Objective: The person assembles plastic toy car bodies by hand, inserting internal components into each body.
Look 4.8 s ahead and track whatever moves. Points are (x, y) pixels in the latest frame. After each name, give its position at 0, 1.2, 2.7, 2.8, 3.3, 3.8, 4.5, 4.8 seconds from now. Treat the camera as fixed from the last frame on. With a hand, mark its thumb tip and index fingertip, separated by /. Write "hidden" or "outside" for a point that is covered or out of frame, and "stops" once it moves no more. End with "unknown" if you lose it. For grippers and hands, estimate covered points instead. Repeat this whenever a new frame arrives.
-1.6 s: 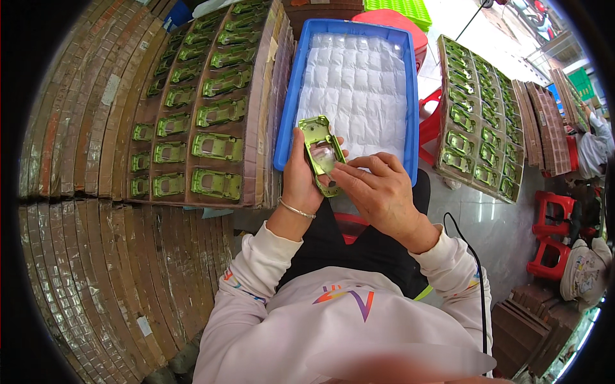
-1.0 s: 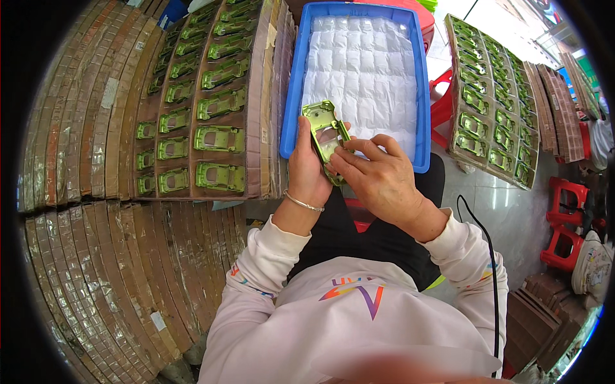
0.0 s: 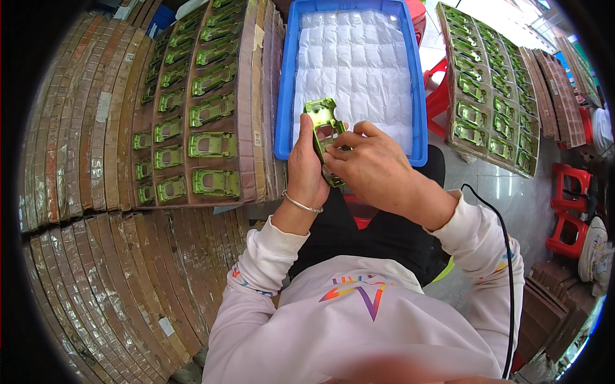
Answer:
green toy car body: (327, 140) (327, 125) (142, 115) stops
green toy car body: (149, 94) (149, 94) (149, 94) (149, 94) (149, 94) (128, 98) (159, 74) (161, 78)
clear plastic windshield: (329, 149) (326, 123) hidden hidden hidden hidden hidden hidden
left hand: (298, 118)/(329, 116) (317, 129)/(305, 98) (140, 115)/(144, 105) (150, 112)/(155, 104) (146, 111)/(147, 101) (130, 116)/(124, 115) (149, 103)/(143, 99) (152, 112)/(147, 106)
right hand: (351, 174)/(333, 159) (329, 137)/(330, 112) (355, 61)/(354, 42) (374, 51)/(374, 36) (391, 30)/(389, 29) (392, 23)/(393, 24) (391, 23)/(393, 23) (392, 21)/(394, 19)

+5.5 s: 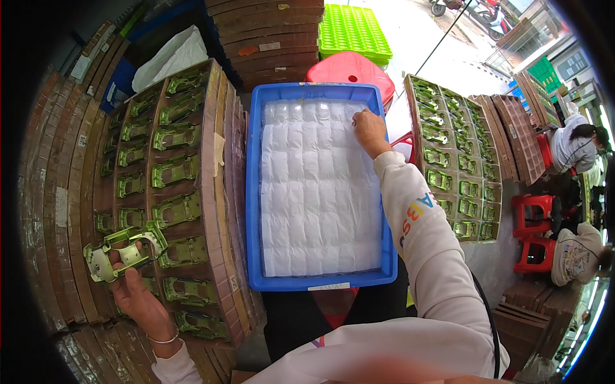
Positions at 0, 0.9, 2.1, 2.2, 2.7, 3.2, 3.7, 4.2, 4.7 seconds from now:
green toy car body: (125, 252) (259, 292) (295, 281) (295, 282) (294, 288) (296, 290) (301, 288) (304, 283) (305, 283)
clear plastic windshield: (354, 122) (346, 155) (307, 303) (307, 304) (300, 303) (301, 301) (305, 298) (308, 292) (305, 290)
left hand: (126, 270)/(115, 255) (243, 308)/(236, 283) (267, 270)/(292, 253) (267, 271)/(293, 254) (266, 277)/(293, 261) (267, 282)/(295, 262) (269, 279)/(300, 261) (276, 275)/(308, 258) (282, 271)/(308, 257)
right hand: (356, 122)/(357, 123) (346, 159)/(350, 146) (334, 312)/(324, 309) (334, 313)/(324, 311) (323, 320)/(317, 315) (323, 319)/(316, 315) (326, 316)/(319, 312) (326, 311)/(319, 305) (330, 305)/(314, 304)

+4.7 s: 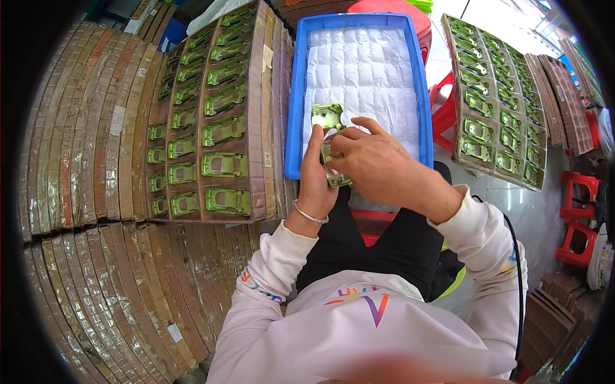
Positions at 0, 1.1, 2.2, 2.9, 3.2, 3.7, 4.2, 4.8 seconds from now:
green toy car body: (331, 142) (224, 113) hidden hidden hidden (161, 105) stops
green toy car body: (165, 88) (165, 88) (165, 88) (158, 86) (143, 91) (207, 74) (293, 120) (307, 146)
clear plastic windshield: hidden hidden hidden (389, 43) (395, 51) (374, 80) (365, 95) (342, 116)
left hand: (310, 129)/(337, 122) (219, 128)/(208, 111) (157, 115)/(159, 101) (152, 104)/(148, 100) (144, 99)/(137, 105) (197, 101)/(192, 91) (288, 136)/(284, 121) (292, 142)/(311, 128)
right hand: (354, 172)/(338, 169) (329, 159)/(305, 152) (383, 50)/(379, 47) (389, 49)/(393, 40) (397, 55)/(396, 48) (379, 85)/(381, 84) (371, 98)/(371, 97) (363, 122)/(361, 115)

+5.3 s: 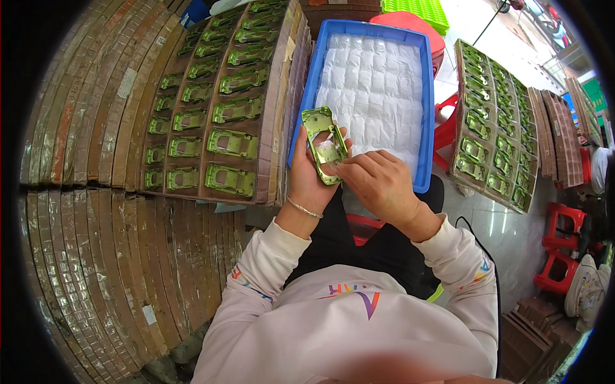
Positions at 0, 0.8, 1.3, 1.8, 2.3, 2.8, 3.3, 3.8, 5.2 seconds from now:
green toy car body: (325, 145) (329, 144) (333, 144) (333, 147) (331, 143) (321, 135) (322, 131) (322, 134) (338, 140)
clear plastic windshield: (329, 156) (332, 150) (336, 151) (336, 153) (332, 151) (323, 141) (324, 135) (324, 136) (339, 143)
left hand: (300, 129)/(333, 123) (306, 127)/(338, 123) (312, 126)/(344, 121) (315, 128)/(343, 125) (312, 126)/(340, 124) (303, 119)/(333, 116) (321, 143)/(323, 127) (321, 140)/(320, 123) (337, 152)/(334, 135)
right hand: (346, 178)/(345, 171) (345, 178)/(338, 168) (349, 181)/(342, 168) (346, 176)/(348, 175) (344, 178)/(336, 169) (348, 183)/(329, 162) (349, 173)/(337, 157) (347, 172)/(334, 150) (346, 155)/(343, 146)

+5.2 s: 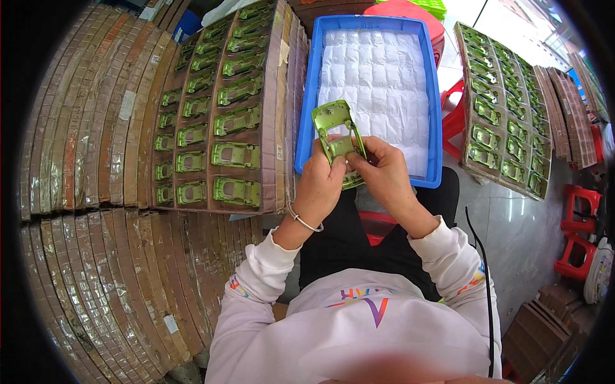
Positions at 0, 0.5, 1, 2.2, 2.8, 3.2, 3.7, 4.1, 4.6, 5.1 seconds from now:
green toy car body: (340, 142) (345, 141) (342, 140) (345, 138) (339, 128) (337, 126) (327, 124) (325, 121) (347, 135) (344, 132)
clear plastic windshield: (341, 145) (345, 144) (343, 143) (345, 143) (341, 137) (339, 131) (329, 128) (327, 125) (346, 137) (344, 127)
left hand: (340, 155)/(336, 138) (343, 153)/(340, 135) (342, 146)/(343, 140) (339, 142)/(349, 132) (336, 131)/(346, 125) (334, 141)/(341, 124) (329, 139)/(335, 122) (328, 132)/(329, 115) (341, 147)/(342, 125) (343, 138)/(344, 123)
right hand: (350, 156)/(346, 147) (352, 155)/(349, 146) (350, 156)/(348, 149) (356, 165)/(350, 149) (364, 162)/(357, 154) (361, 163)/(354, 153) (354, 165)/(346, 151) (355, 146)/(349, 118) (349, 150)/(345, 129) (350, 140)/(349, 130)

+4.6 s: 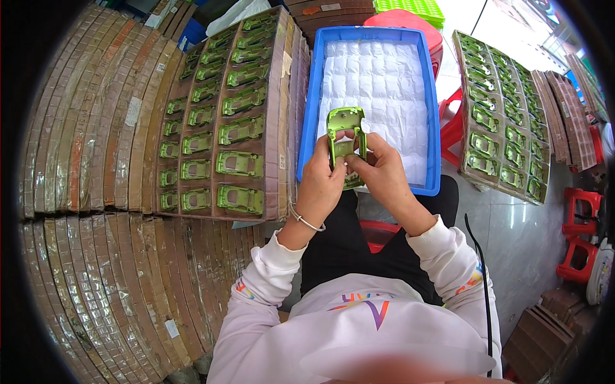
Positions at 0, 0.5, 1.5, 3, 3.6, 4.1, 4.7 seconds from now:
green toy car body: (347, 145) (344, 142) (274, 143) hidden hidden hidden (196, 44)
green toy car body: (187, 71) (187, 71) (187, 71) (191, 72) (178, 66) (181, 84) (258, 98)
clear plastic windshield: hidden hidden hidden hidden hidden (374, 86) (377, 122)
left hand: (341, 156)/(342, 134) (343, 148)/(344, 133) (288, 132)/(295, 131) (183, 82)/(189, 74) (172, 79)/(169, 75) (167, 94)/(174, 88) (210, 112)/(247, 79)
right hand: (349, 159)/(345, 139) (350, 149)/(349, 140) (309, 163)/(298, 125) (397, 98)/(395, 98) (400, 83)/(397, 84) (376, 84)/(376, 83) (386, 122)/(384, 118)

